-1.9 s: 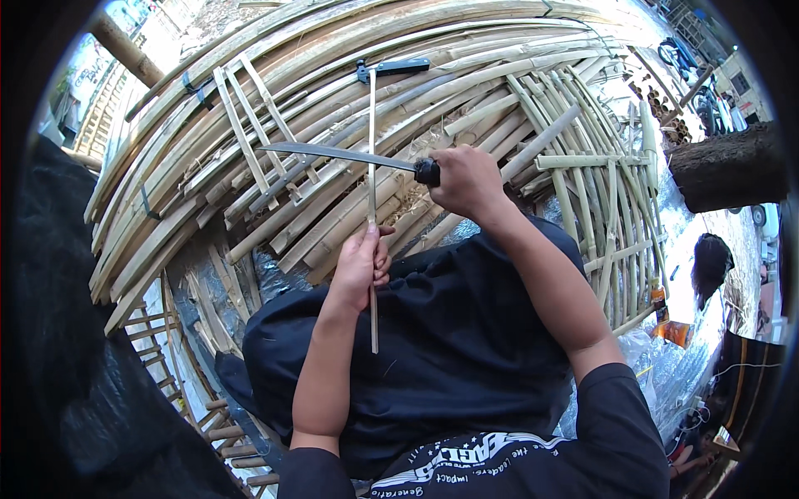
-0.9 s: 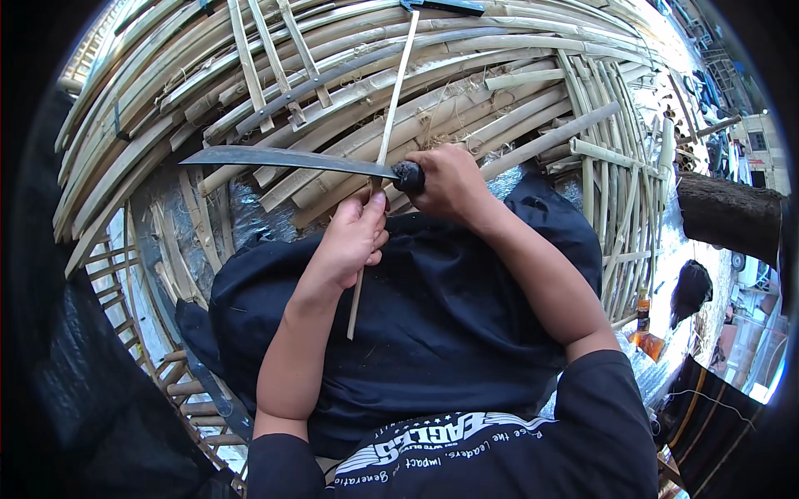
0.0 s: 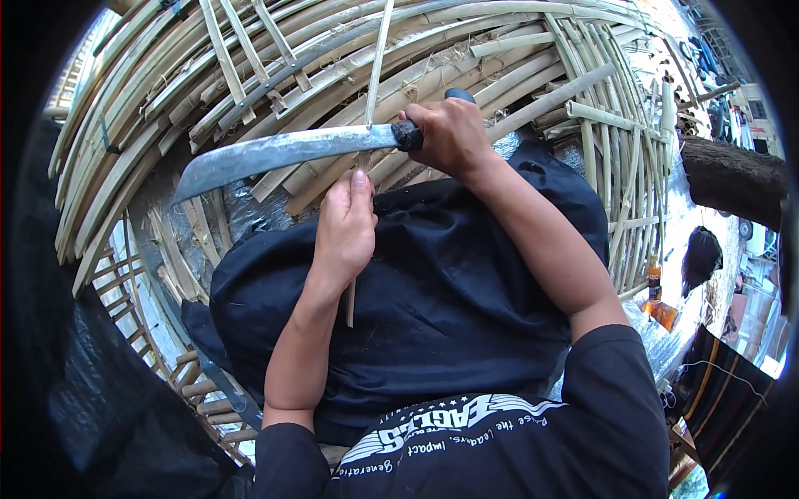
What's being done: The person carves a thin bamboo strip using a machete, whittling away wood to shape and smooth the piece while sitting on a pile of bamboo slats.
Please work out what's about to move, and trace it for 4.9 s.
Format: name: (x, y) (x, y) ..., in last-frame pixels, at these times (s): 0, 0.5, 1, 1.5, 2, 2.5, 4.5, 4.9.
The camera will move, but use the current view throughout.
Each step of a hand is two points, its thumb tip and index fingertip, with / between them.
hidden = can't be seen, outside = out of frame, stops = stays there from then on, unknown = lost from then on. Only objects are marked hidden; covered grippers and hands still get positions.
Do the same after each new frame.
machete with dark handle: (318, 142) (317, 124) (342, 81) (365, 64) (359, 48) (359, 34) (386, 25) outside
thin bamboo strip: (366, 152) (365, 153) (379, 148) (391, 148) (385, 148) (387, 135) (412, 139) (430, 140)
left hand: (359, 171)/(374, 193) (360, 182)/(369, 209) (368, 188)/(368, 214) (376, 199)/(373, 223) (370, 200)/(373, 227) (371, 206)/(367, 230) (387, 219)/(375, 243) (398, 222)/(387, 245)
right hand: (407, 124)/(418, 123) (411, 103)/(427, 109) (436, 82)/(448, 88) (464, 67)/(473, 71) (453, 70)/(458, 73) (463, 65)/(461, 60) (490, 50)/(489, 43) (527, 44)/(525, 41)

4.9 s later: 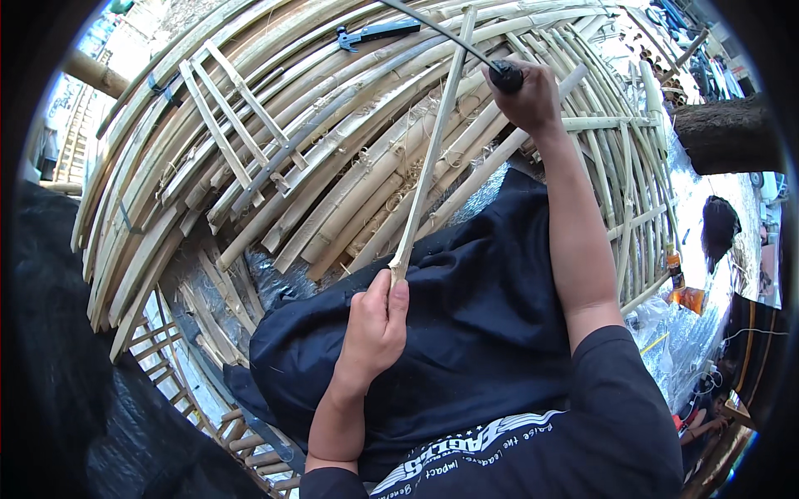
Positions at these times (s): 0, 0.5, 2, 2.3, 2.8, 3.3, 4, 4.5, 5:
machete with dark handle: (449, 35) (356, 88) (426, 4) (345, 85) (345, 105) (340, 107) (327, 146) (307, 193) (296, 219)
thin bamboo strip: (421, 197) (399, 199) (362, 207) (342, 193) (354, 181) (357, 182) (357, 187) (354, 197) (346, 179)
left hand: (404, 279)/(400, 299) (396, 278)/(384, 296) (389, 258)/(381, 269) (371, 230)/(366, 243) (383, 214)/(381, 225) (382, 215)/(385, 224) (372, 215)/(376, 232) (363, 218)/(371, 237) (356, 233)/(364, 246)
right hand: (492, 77)/(490, 74) (459, 102)/(456, 97) (478, 71)/(488, 75) (428, 120)/(425, 109) (423, 133)/(424, 123) (418, 134)/(423, 128) (403, 159)/(402, 151) (390, 188)/(390, 181) (382, 201)/(391, 196)

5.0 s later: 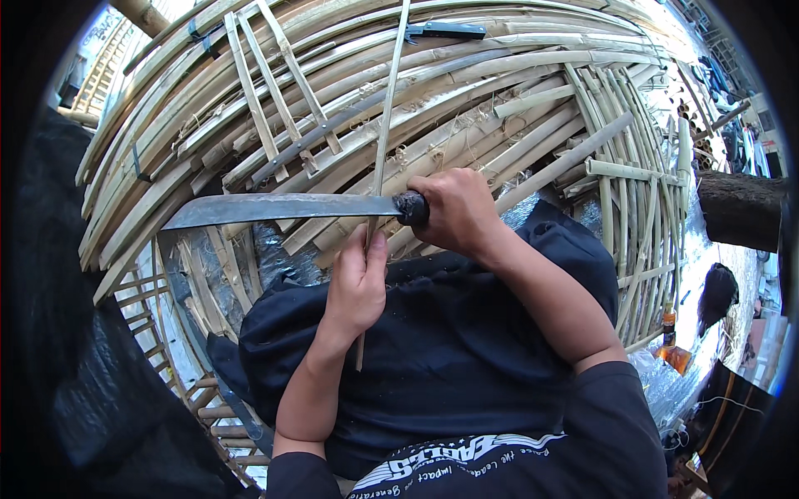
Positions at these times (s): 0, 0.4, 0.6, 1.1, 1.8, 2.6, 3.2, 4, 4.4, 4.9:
machete with dark handle: (318, 205) (327, 207) (345, 164) (349, 156) (471, 41) (448, 50) (482, 35) (421, 62) (519, 37) (440, 43)
thin bamboo strip: (378, 175) (384, 176) (380, 185) (395, 182) (425, 193) (427, 197) (439, 199) (421, 191) (442, 193) (427, 196)
left hand: (379, 233)/(383, 247) (381, 231)/(389, 240) (382, 236)/(388, 250) (390, 242)/(388, 264) (406, 262)/(394, 275) (407, 267)/(393, 278) (413, 280)/(400, 283) (404, 270)/(391, 271) (414, 271)/(402, 271) (407, 272)/(393, 273)
right hand: (412, 205)/(421, 202) (415, 186)/(424, 182) (438, 159)/(448, 157) (441, 143)/(452, 146) (514, 97)/(517, 101) (517, 94)/(524, 102) (534, 91)/(539, 90) (509, 93)/(513, 99) (536, 89)/(538, 89) (510, 93)/(517, 101)

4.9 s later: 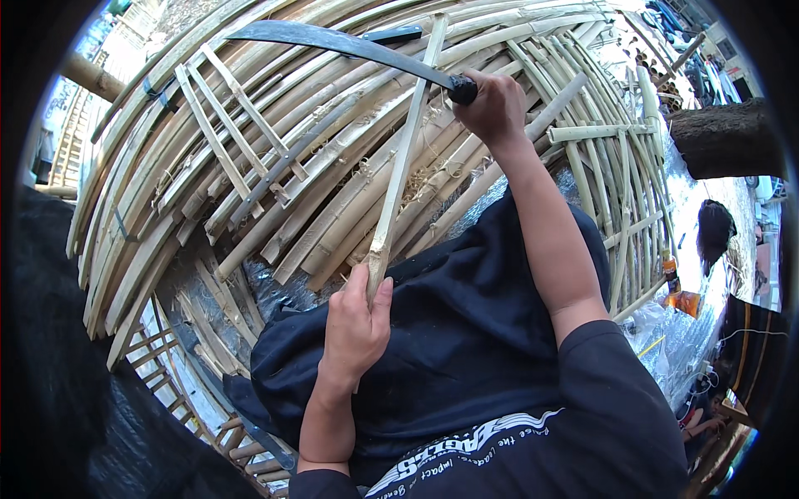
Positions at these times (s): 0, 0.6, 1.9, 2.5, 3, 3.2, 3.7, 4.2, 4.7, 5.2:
machete with dark handle: (377, 52) (520, 13) (515, 19) (322, 132) (301, 210) (308, 195) (349, 97) (364, 73) (364, 91) (438, 34)
thin bamboo strip: (393, 202) (410, 204) (401, 205) (373, 206) (351, 213) (350, 208) (364, 208) (381, 213) (382, 219) (381, 239)
left hand: (389, 278)/(378, 282) (400, 277)/(394, 282) (390, 280)/(397, 282) (370, 269)/(384, 281) (355, 265)/(371, 277) (355, 264)/(370, 276) (365, 271)/(375, 281) (376, 278)/(381, 290) (379, 291)/(382, 302) (368, 338)/(372, 344)
right hand: (454, 85)/(464, 91) (525, 61)/(528, 71) (509, 56)/(513, 73) (414, 142)/(412, 134) (386, 190)/(392, 185) (392, 174)/(396, 170) (428, 120)/(430, 118) (438, 107)/(438, 104) (446, 90)/(448, 89) (478, 75)/(479, 72)

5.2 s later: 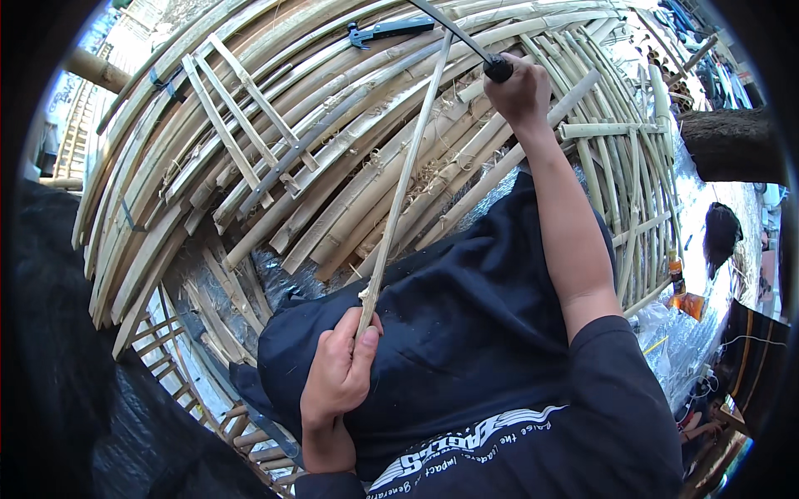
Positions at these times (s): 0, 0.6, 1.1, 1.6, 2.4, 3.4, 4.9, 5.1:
machete with dark handle: (449, 25) (289, 139) (328, 209) (336, 213) (341, 209) (343, 175) (407, 49) (405, 45)
thin bamboo strip: (390, 231) (332, 245) (378, 202) (379, 211) (385, 212) (382, 225) (389, 288) (366, 296)
left hand: (375, 330)/(378, 336) (354, 302)/(362, 308) (407, 259)/(395, 257) (409, 254)/(393, 246) (408, 275)/(396, 261) (399, 293)/(390, 283) (403, 398)/(397, 389) (402, 392)/(391, 387)
right hand: (489, 68)/(491, 65) (406, 145)/(404, 137) (425, 204)/(424, 193) (418, 207)/(421, 195) (416, 176)/(433, 177) (421, 159)/(440, 161) (468, 107)/(473, 106) (459, 117)/(462, 113)

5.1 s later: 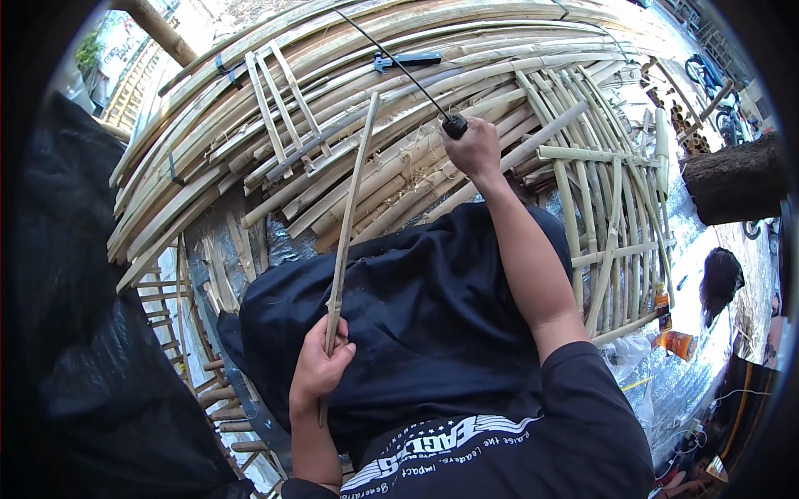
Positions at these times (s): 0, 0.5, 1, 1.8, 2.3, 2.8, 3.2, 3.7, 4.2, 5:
machete with dark handle: (407, 72) (297, 255) (305, 246) (323, 177) (315, 195) (353, 117) (333, 148) (424, 63) (316, 177) (307, 229)
thin bamboo strip: (342, 252) (328, 240) (339, 223) (340, 238) (343, 260) (351, 269) (349, 272) (353, 285) (363, 265) (352, 256)
left hand: (353, 345)/(344, 336) (355, 302)/(341, 301) (367, 300)/(356, 287) (357, 327)/(349, 315) (357, 348)/(349, 339) (362, 369)/(354, 362) (360, 364)/(349, 358) (372, 382)/(362, 377) (384, 350)/(371, 349) (362, 333)/(358, 332)
right hand: (443, 131)/(449, 130) (374, 244)/(371, 232) (372, 217)/(385, 213) (399, 164)/(413, 168) (399, 175)/(401, 172) (419, 144)/(419, 140) (406, 160)/(408, 157) (446, 116)/(453, 119) (393, 185)/(391, 178) (383, 210)/(387, 206)

